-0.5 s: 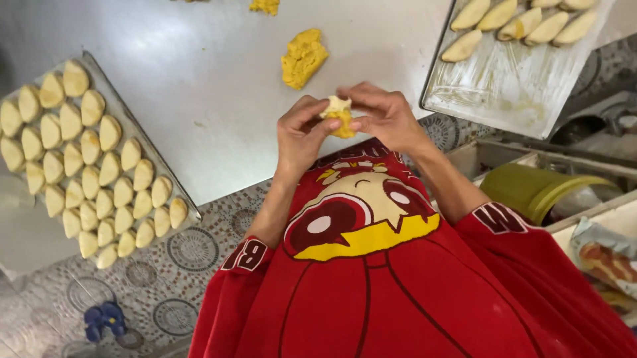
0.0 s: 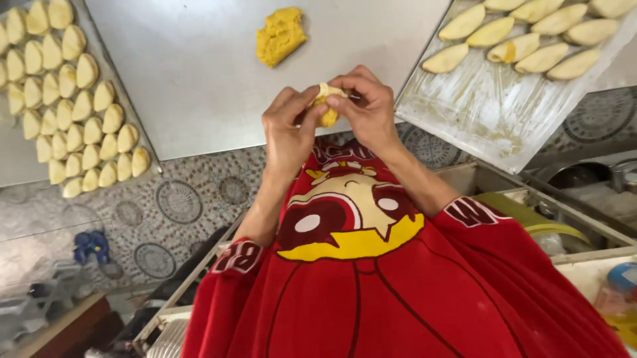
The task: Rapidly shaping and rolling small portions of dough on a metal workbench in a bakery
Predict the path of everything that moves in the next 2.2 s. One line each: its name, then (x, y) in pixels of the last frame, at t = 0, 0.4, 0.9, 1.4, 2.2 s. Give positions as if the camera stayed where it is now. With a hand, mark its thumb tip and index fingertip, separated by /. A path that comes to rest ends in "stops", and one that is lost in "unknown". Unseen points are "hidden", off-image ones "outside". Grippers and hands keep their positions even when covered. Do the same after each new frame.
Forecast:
small pale dough piece with yellow filling: (328, 104) (321, 107) (315, 94) (355, 122) (352, 94)
left hand: (324, 106)/(320, 90) (326, 117)/(333, 80) (315, 82)/(322, 81) (380, 112)/(375, 94) (354, 106)/(346, 106)
right hand: (322, 107)/(329, 85) (325, 105)/(331, 90) (308, 110)/(316, 89) (349, 124)/(355, 115) (355, 100)/(354, 102)

